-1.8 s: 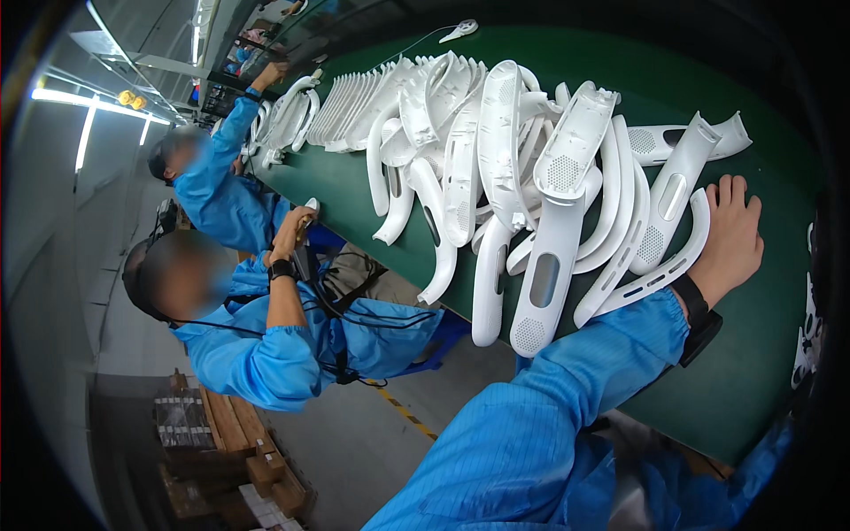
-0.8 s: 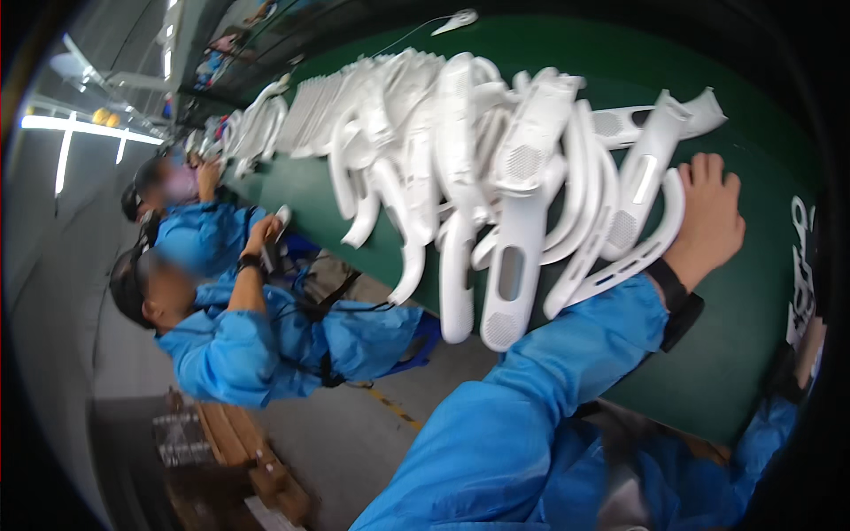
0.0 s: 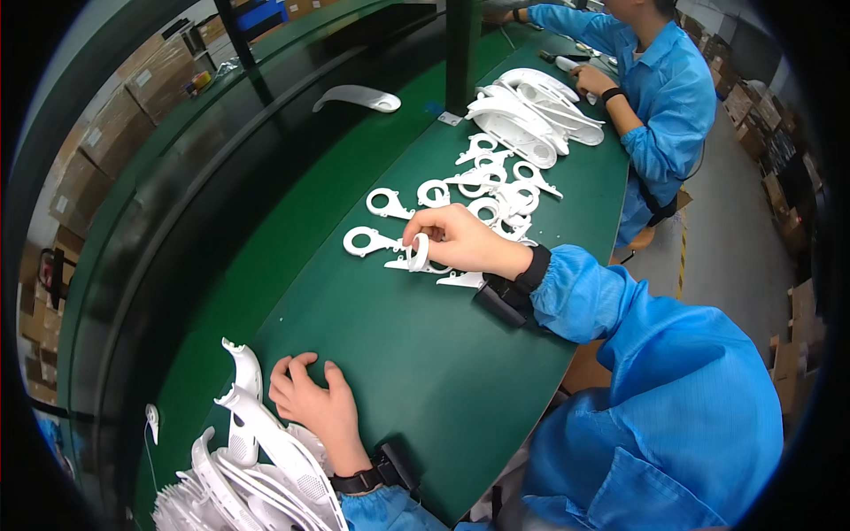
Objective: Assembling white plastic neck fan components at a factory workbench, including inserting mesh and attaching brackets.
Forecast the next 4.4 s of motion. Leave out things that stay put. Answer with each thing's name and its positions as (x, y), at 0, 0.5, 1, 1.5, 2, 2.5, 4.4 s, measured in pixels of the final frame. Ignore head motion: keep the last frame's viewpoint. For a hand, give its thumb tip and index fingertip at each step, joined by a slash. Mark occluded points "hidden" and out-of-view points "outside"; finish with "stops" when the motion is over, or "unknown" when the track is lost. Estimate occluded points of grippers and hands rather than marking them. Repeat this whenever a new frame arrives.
white ring bracket: (420, 254) (475, 193) (489, 189) (407, 237) (204, 275) (286, 197) (398, 297)
left hand: (328, 372)/(311, 365) (353, 343)/(340, 335) (359, 335)/(345, 327) (324, 367)/(313, 357) (338, 348)/(319, 345) (348, 326)/(317, 324) (378, 335)/(367, 349)
right hand: (415, 248)/(407, 247) (471, 193)/(463, 182) (490, 194)/(475, 173) (409, 243)/(393, 235) (213, 276)/(209, 293) (298, 203)/(282, 205) (407, 286)/(394, 269)

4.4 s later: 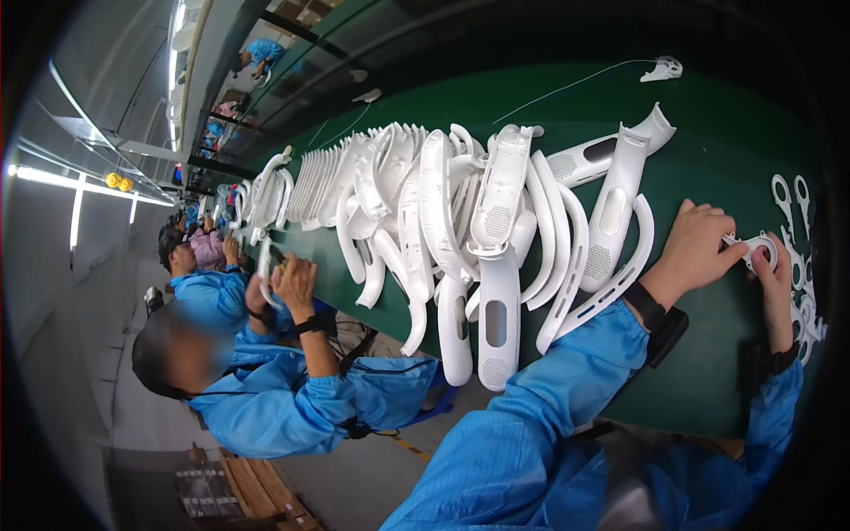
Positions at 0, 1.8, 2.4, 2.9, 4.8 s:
right hand: (758, 254)/(759, 232) (746, 254)/(748, 258) stops

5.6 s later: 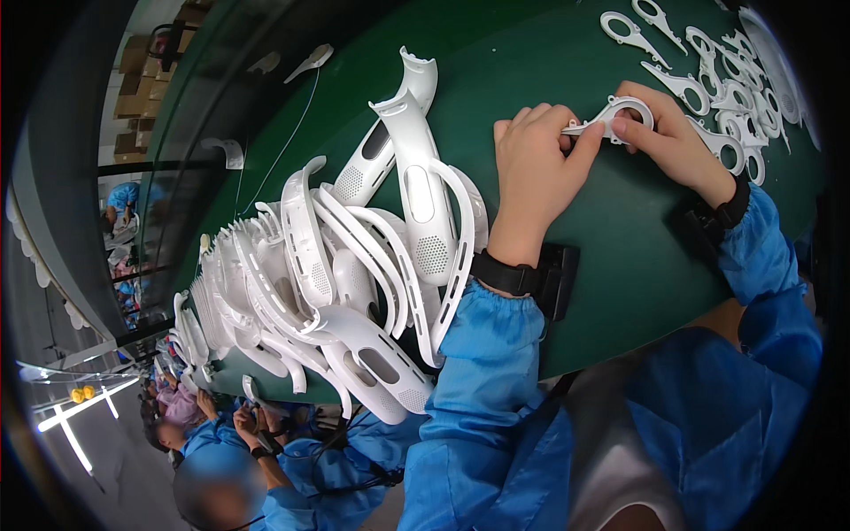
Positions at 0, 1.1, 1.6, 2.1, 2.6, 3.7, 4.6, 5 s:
white ring bracket: (618, 118) (618, 117) (620, 115) (624, 111) outside outside (642, 90) (637, 114)
white curved fan housing with grille: (227, 150) (227, 150) (227, 150) (227, 150) (227, 150) outside (605, 127) (607, 124)
left hand: (597, 129)/(573, 139) (597, 132)/(574, 138) (597, 130)/(574, 136) (603, 127)/(576, 138) (513, 92)/(553, 118) (492, 84)/(515, 94) (542, 147)/(537, 124) (597, 142)/(593, 112)
right hand: (612, 123)/(618, 128) (613, 124)/(618, 129) (614, 122)/(624, 127) (625, 117)/(628, 114) outside outside (641, 91)/(636, 94) (643, 125)/(634, 123)

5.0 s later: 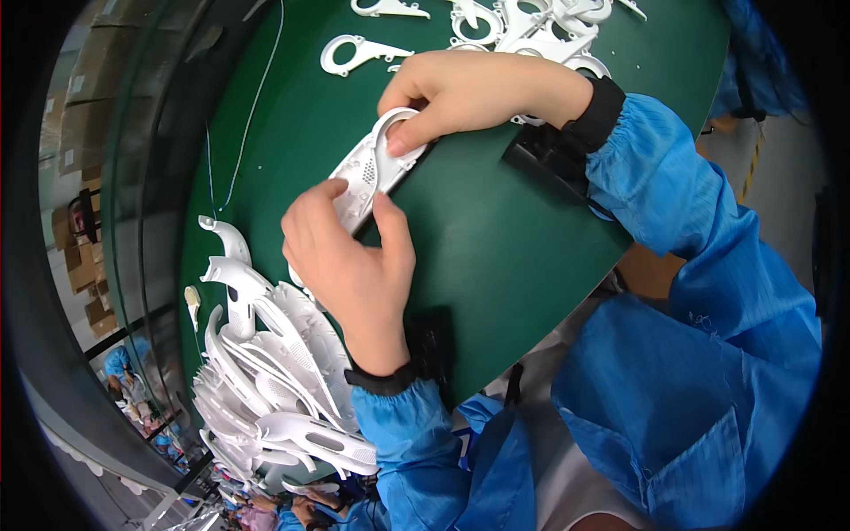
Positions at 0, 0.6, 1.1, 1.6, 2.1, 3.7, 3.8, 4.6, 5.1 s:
white ring bracket: (392, 143) (394, 188) (402, 208) (399, 210) hidden hidden hidden hidden hidden
white curved fan housing with grille: (359, 186) (360, 224) (358, 228) (371, 229) (336, 196) outside stops
left hand: (360, 209)/(335, 189) (389, 225)/(370, 226) (401, 239)/(383, 246) (396, 234)/(358, 210) (362, 236)/(310, 220) (421, 200)/(413, 202) (412, 211)/(409, 212) (406, 216)/(401, 221) (409, 211)/(402, 216)
right hand: (395, 157)/(401, 149) (400, 196)/(418, 184) (427, 203)/(402, 179) (418, 213)/(398, 185) (391, 150)/(391, 131) (457, 66)/(460, 52) (431, 113)/(438, 94) (419, 103)/(437, 87) (423, 101)/(442, 86)

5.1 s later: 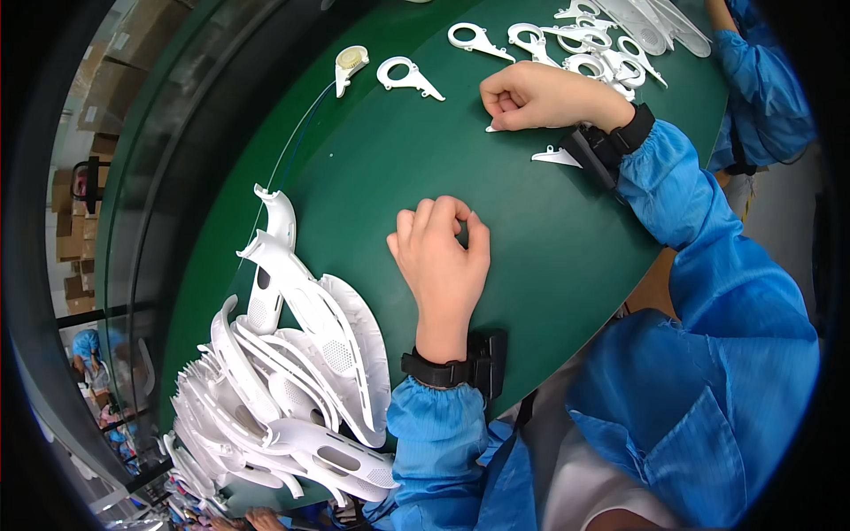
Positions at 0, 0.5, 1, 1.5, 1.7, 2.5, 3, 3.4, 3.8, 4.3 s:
white ring bracket: (405, 76) (405, 76) (409, 72) (470, 121) (502, 93) (404, 133) (469, 170) (482, 158) (490, 122) (498, 119)
left hand: (469, 222)/(463, 225) (465, 213)/(457, 198) (454, 209)/(444, 194) (462, 203)/(453, 191) (468, 210)/(461, 199) (440, 213)/(440, 210) (458, 203)/(450, 199) (464, 203)/(452, 202) (474, 186)/(471, 204) (451, 177)/(453, 192)
right hand: (494, 129)/(511, 119) (441, 95)/(413, 66) (406, 92)/(394, 61) (462, 150)/(470, 133) (495, 114)/(508, 103) (400, 150)/(408, 152) (452, 196)/(455, 186) (462, 164)/(470, 171) (487, 123)/(483, 120) (504, 109)/(489, 111)

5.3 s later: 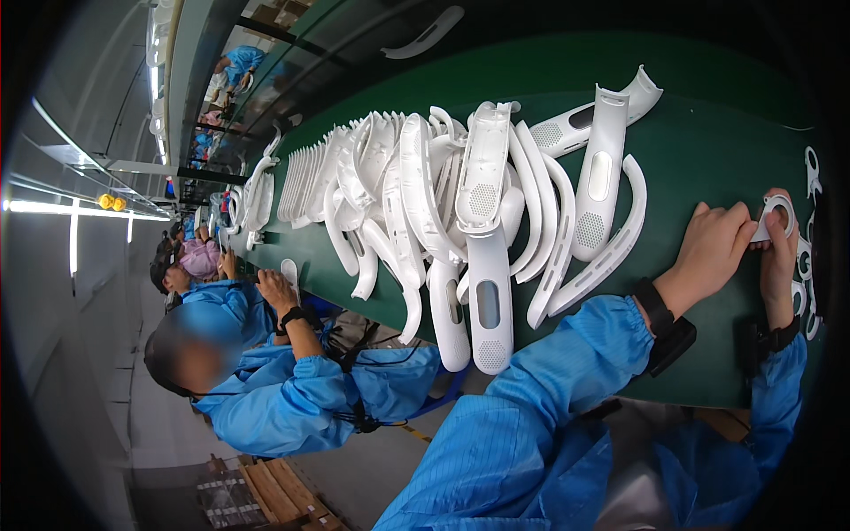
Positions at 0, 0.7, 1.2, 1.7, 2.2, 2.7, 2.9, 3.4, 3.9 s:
white ring bracket: (773, 219) (774, 221) (779, 204) outside hidden hidden hidden (658, 44) (691, 43)
white curved fan housing with window: (426, 36) (426, 36) (426, 36) (426, 36) (426, 36) (483, 14) (478, 14) (534, 32) outside
left hand: (748, 223)/(740, 235) (749, 226)/(741, 236) (739, 195)/(734, 209) (751, 211)/(741, 225) (760, 233)/(754, 241) (757, 252)/(754, 254) (759, 245)/(753, 250) (753, 227)/(742, 240) (749, 232)/(736, 243)
right hand: (772, 211)/(764, 193) (772, 213)/(766, 196) (792, 190)/(785, 186) outside outside (576, 6)/outside (594, 13)/outside (596, 60)/(609, 46) (646, 31)/(642, 33)

